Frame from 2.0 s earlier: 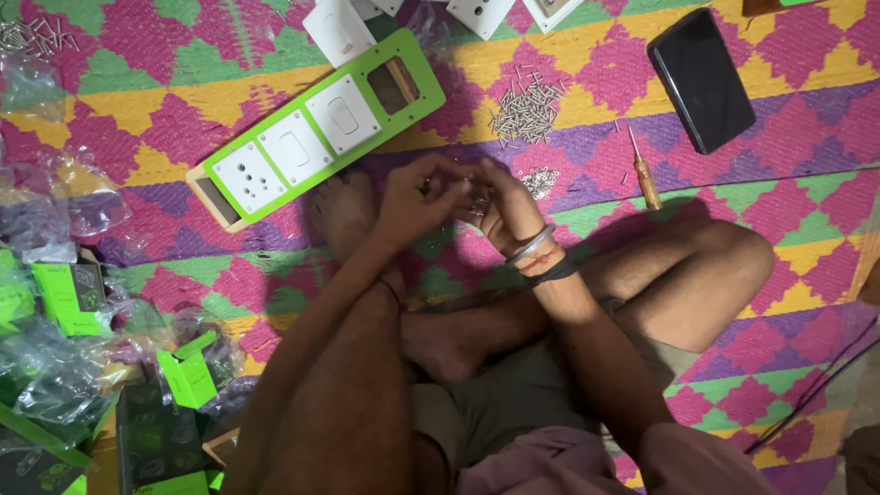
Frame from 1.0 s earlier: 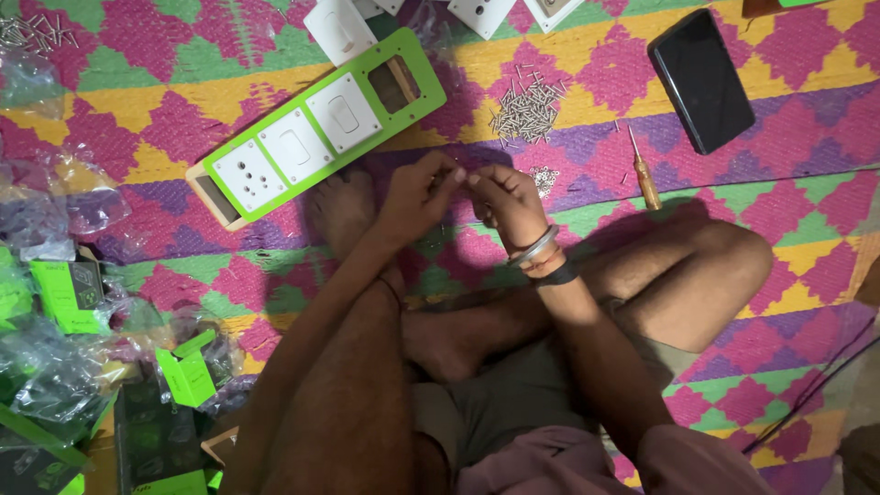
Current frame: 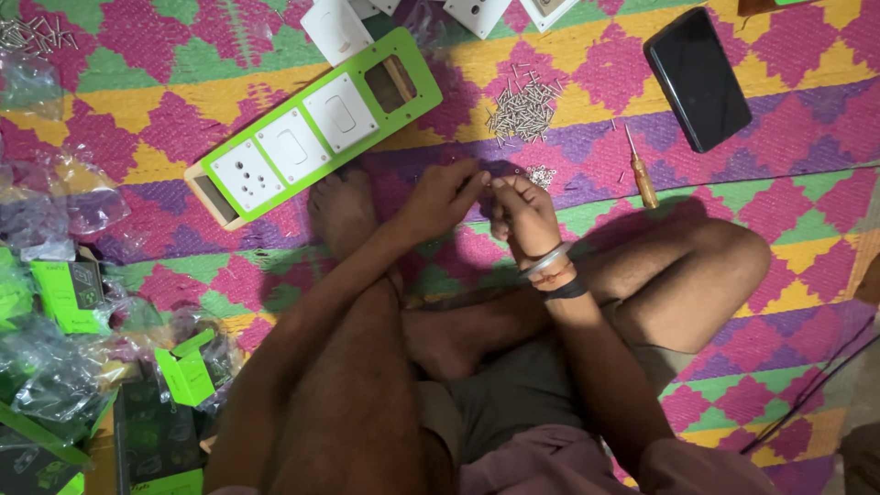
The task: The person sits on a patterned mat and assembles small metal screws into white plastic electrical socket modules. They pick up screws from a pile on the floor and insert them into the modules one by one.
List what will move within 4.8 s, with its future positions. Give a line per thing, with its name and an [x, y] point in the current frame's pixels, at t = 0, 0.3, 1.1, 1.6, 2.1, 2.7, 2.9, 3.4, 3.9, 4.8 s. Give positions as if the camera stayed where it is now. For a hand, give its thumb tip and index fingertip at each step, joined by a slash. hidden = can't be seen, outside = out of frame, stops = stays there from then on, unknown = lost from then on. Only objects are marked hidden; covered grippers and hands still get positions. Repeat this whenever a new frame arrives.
left hand: [486, 178]/[477, 185] [471, 166]/[475, 180] [463, 160]/[473, 186] [477, 179]/[461, 181] [474, 180]/[462, 178] [484, 211]/[491, 195] [476, 193]/[478, 174] [467, 191]/[481, 180] [464, 178]/[461, 177] [451, 163]/[457, 188]
right hand: [499, 181]/[494, 194] [491, 181]/[484, 195] [485, 179]/[480, 194] [541, 159]/[500, 152] [549, 160]/[514, 149] [533, 155]/[488, 156] [498, 167]/[485, 173] [484, 187]/[466, 193] [481, 184]/[474, 187] [471, 186]/[466, 190]

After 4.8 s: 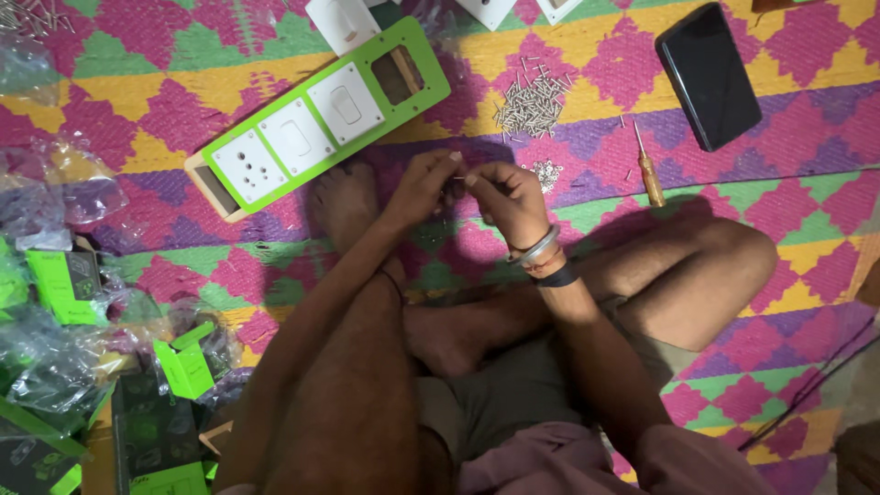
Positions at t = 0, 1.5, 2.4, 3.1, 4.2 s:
handful of small silver screws: hidden hidden hidden [513, 191] [494, 200]
left hand: [453, 156]/[459, 182] [468, 184]/[468, 169] [456, 159]/[464, 176] [474, 177]/[464, 173] [474, 178]/[477, 163]
right hand: [474, 181]/[468, 184] [488, 170]/[483, 186] [478, 174]/[468, 183] [544, 134]/[514, 144] [493, 170]/[484, 177]

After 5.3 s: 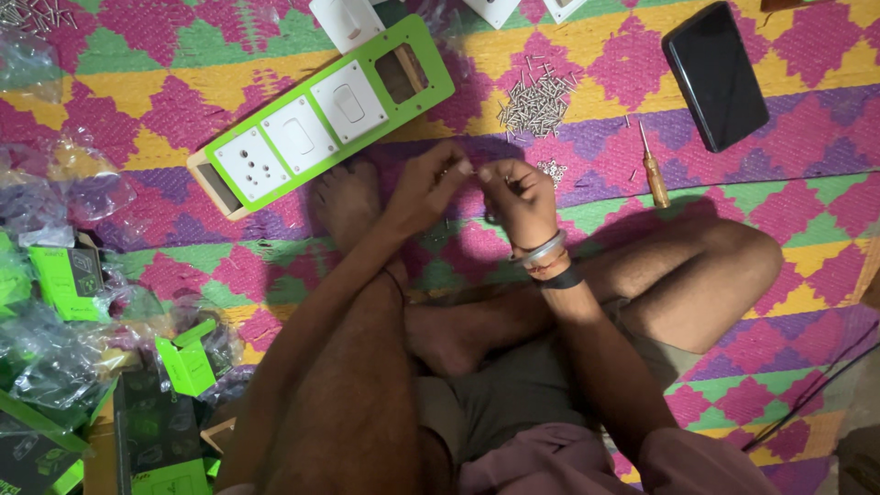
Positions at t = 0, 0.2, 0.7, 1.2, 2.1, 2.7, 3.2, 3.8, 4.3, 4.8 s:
left hand: [463, 164]/[460, 169] [462, 160]/[466, 165] [455, 154]/[468, 178] [465, 155]/[471, 183] [482, 188]/[488, 167] [475, 180]/[478, 166] [470, 173]/[471, 163] [465, 163]/[456, 167] [458, 163]/[455, 169] [458, 163]/[464, 172]
right hand: [484, 176]/[478, 179] [486, 174]/[478, 177] [480, 172]/[473, 177] [480, 173]/[473, 182] [539, 142]/[486, 147] [499, 162]/[473, 167] [489, 170]/[482, 174] [478, 182]/[472, 183] stops

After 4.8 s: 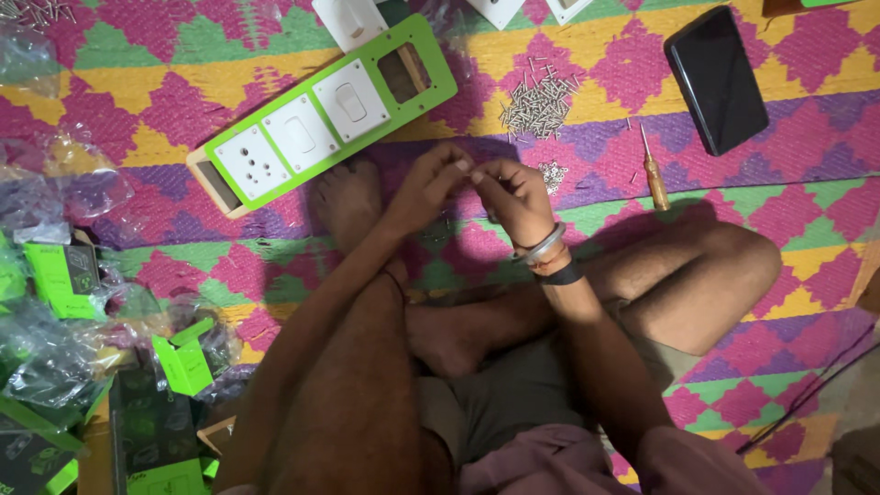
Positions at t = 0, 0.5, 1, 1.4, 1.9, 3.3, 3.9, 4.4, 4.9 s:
left hand: [458, 163]/[464, 172] [460, 157]/[465, 175] [456, 153]/[465, 177] [441, 143]/[450, 163] [472, 185]/[479, 159] [462, 165]/[458, 167] [458, 159]/[467, 175] [465, 162]/[467, 181] [477, 170]/[472, 173]
right hand: [478, 181]/[470, 183] [473, 177]/[465, 184] [481, 171]/[475, 176] [499, 173]/[499, 184] [533, 147]/[487, 153] [485, 178]/[479, 178] [478, 181]/[472, 182] [482, 178]/[477, 180] [560, 136]/[516, 146]

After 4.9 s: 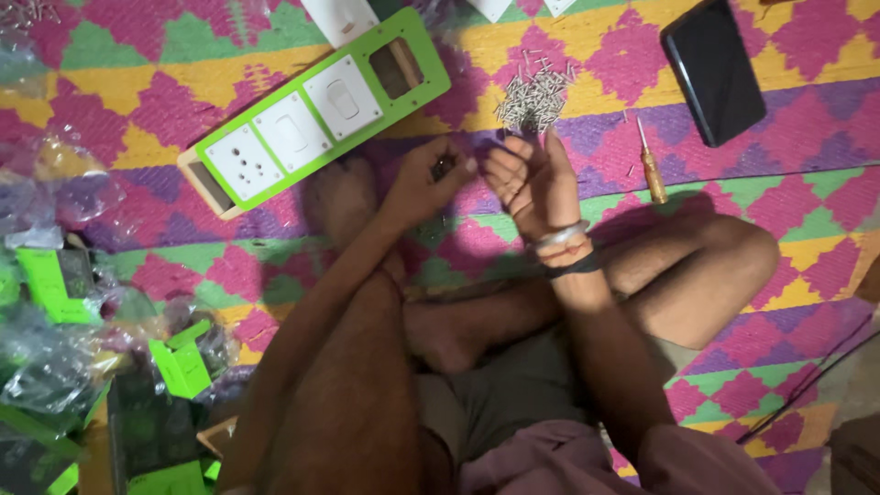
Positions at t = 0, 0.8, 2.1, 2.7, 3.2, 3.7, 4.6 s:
left hand: [472, 165]/[468, 168] [479, 186]/[479, 171] [469, 170]/[467, 166] [468, 170]/[466, 176] [467, 160]/[467, 175] [469, 172]/[465, 174] [459, 159]/[455, 183]
right hand: [555, 129]/[512, 140] [529, 145]/[496, 127] [480, 172]/[475, 178] [481, 171]/[476, 176] [479, 174]/[477, 160] [474, 173]/[482, 170] [469, 185]/[473, 182]

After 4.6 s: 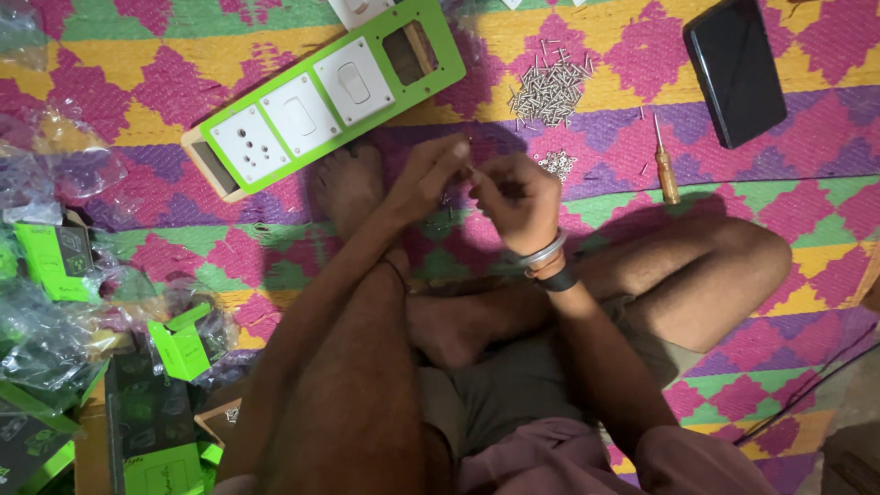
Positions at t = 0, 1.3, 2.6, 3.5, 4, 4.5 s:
left hand: [468, 149]/[463, 173] [466, 138]/[472, 165] [561, 176]/[572, 139] [496, 175]/[525, 132] [508, 174]/[537, 142] [512, 167]/[538, 136]
right hand: [477, 176]/[482, 173] [481, 168]/[476, 170] [609, 113]/[603, 118] [572, 152]/[564, 139] [570, 130]/[565, 117] [571, 128]/[572, 120]

